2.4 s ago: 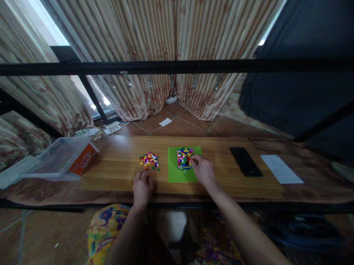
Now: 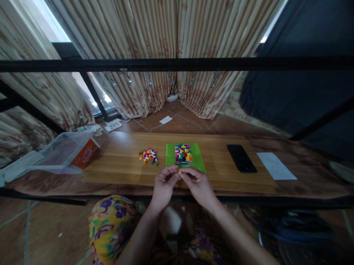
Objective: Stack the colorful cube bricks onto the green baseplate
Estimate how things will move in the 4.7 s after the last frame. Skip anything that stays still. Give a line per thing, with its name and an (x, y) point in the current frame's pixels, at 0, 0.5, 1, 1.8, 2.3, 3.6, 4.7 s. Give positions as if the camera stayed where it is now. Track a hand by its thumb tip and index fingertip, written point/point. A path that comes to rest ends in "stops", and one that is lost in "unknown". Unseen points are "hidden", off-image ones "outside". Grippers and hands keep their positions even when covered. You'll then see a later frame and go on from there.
yellow cube brick: (180, 172) (194, 157) (189, 154) (191, 155) (190, 155) hidden hidden
left hand: (180, 174)/(178, 169) (170, 177)/(168, 175) (131, 180)/(130, 177) (130, 178)/(132, 177) (131, 179)/(133, 179) (139, 162)/(142, 159) (147, 149)/(151, 147)
right hand: (182, 175)/(178, 172) (194, 158)/(192, 158) (190, 156)/(189, 156) (189, 154)/(191, 154) (189, 154)/(190, 155) (157, 166)/(155, 167) (165, 165)/(160, 165)

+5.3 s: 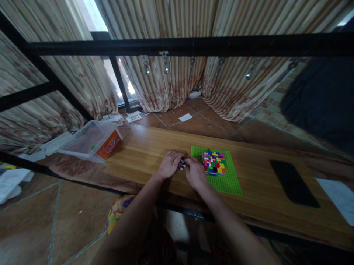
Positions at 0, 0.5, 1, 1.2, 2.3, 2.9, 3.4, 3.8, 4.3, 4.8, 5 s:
green cube brick: hidden hidden hidden hidden (182, 170) (182, 172) (227, 166) (225, 161) stops
left hand: (180, 155)/(185, 158) (166, 147)/(173, 147) (169, 144)/(172, 146) (171, 146)/(173, 147) (172, 148)/(173, 147) (173, 148)/(174, 147) (175, 150)/(174, 149) (176, 151)/(175, 149) stops
right hand: (188, 167)/(182, 163) (190, 170)/(185, 165) (187, 169)/(183, 164) (187, 169)/(183, 166) (182, 173)/(179, 172) (185, 174)/(180, 174) (229, 166)/(228, 165) (224, 162)/(225, 160) (227, 161)/(225, 163) (225, 162)/(225, 162) (224, 162)/(225, 162)

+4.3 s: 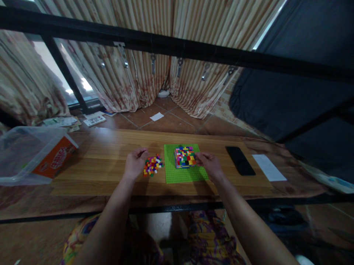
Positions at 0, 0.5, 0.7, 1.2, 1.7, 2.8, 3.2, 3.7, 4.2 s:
orange cube brick: hidden hidden hidden hidden (155, 172) (195, 159) stops
right hand: (196, 154)/(195, 156) (194, 156)/(195, 155) (194, 156)/(195, 155) (194, 159)/(192, 159) (157, 172)/(152, 173) (194, 158)/(195, 157) stops

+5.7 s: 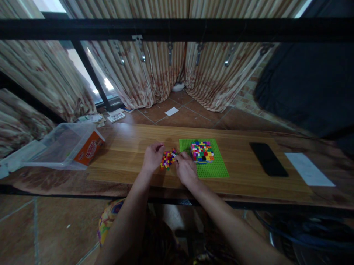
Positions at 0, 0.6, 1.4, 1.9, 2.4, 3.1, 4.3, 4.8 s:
yellow cube brick: (176, 158) (179, 159) (189, 165) (204, 158) (196, 155) stops
left hand: (164, 147)/(166, 146) (181, 157)/(180, 157) (184, 162)/(182, 159) (179, 156)/(177, 157) (180, 157)/(179, 158) (191, 172)/(195, 157) (191, 176)/(194, 158) (191, 176)/(194, 159)
right hand: (177, 161)/(172, 161) (182, 161)/(177, 161) (192, 167)/(187, 167) (206, 160)/(201, 159) (197, 156)/(194, 156) (198, 161)/(192, 155) (198, 164)/(192, 154) (199, 165)/(192, 154)

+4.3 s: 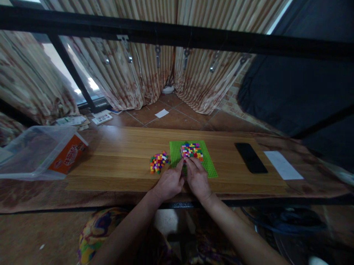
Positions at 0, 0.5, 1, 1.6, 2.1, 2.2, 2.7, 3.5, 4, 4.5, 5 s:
yellow cube brick: (185, 158) (185, 158) (185, 159) (182, 169) (185, 170) (185, 170) (187, 168) (189, 156) (188, 156) (184, 157) (185, 158)
left hand: (182, 179)/(185, 160) (182, 179)/(184, 161) (182, 176)/(185, 159) (184, 168)/(181, 158) (187, 172)/(186, 163) (187, 172)/(186, 163) (187, 171)/(187, 162) (187, 176)/(189, 164) (188, 178)/(187, 159) (185, 179)/(188, 158) (190, 181)/(186, 158)
right hand: (189, 166)/(183, 156) (190, 167)/(182, 156) (190, 165)/(184, 156) (185, 172)/(180, 167) (185, 174)/(181, 173) (185, 175)/(182, 174) (189, 170)/(186, 169) (191, 157)/(187, 157) (189, 156)/(188, 157) (188, 160)/(181, 158) (189, 162)/(183, 157)

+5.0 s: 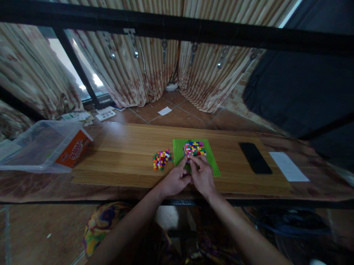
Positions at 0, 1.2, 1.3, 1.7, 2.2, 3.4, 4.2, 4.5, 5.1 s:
dark green cube brick: (173, 160) (171, 160) (171, 160) (173, 164) (194, 155) (193, 155) hidden hidden hidden
left hand: (192, 179)/(189, 156) (157, 149)/(156, 143) (159, 150)/(158, 144) (164, 152)/(162, 147) (182, 167)/(183, 157) (188, 174)/(190, 158) (177, 162)/(177, 150) (155, 148)/(154, 141) (159, 151)/(159, 145)
right hand: (192, 160)/(186, 155) (173, 163)/(168, 161) (173, 163)/(169, 159) (176, 166)/(172, 164) (197, 155)/(193, 155) (196, 158)/(190, 156) (193, 163)/(187, 159) (171, 170)/(166, 171) (164, 171)/(159, 170)

